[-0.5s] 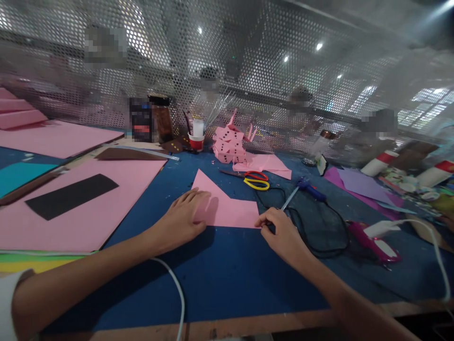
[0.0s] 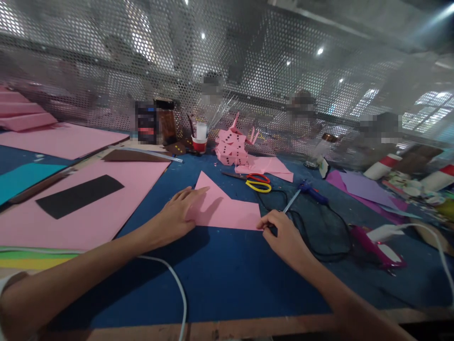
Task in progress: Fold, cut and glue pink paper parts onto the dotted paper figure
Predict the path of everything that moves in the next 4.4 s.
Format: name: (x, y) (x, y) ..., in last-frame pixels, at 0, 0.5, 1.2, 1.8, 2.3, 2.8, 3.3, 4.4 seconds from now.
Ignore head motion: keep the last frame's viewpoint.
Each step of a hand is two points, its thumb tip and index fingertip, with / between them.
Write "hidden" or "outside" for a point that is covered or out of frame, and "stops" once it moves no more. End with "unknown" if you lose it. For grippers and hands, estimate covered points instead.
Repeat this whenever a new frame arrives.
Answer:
folded pink paper sheet: (223, 209) (222, 210) (221, 209) (221, 207) (221, 204) (224, 201) (232, 176) (210, 250)
left hand: (190, 220)/(207, 190) (183, 219)/(201, 190) (179, 209)/(196, 186) (191, 196)/(195, 187) (209, 181)/(216, 179) (232, 185)/(234, 178) (222, 150)/(224, 153) (204, 211)/(209, 208)
right hand: (268, 229)/(259, 229) (268, 229)/(259, 229) (266, 222)/(257, 218) (242, 217)/(242, 201) (248, 217)/(246, 218) (254, 214)/(249, 216) (281, 183)/(274, 178) (240, 196)/(236, 196)

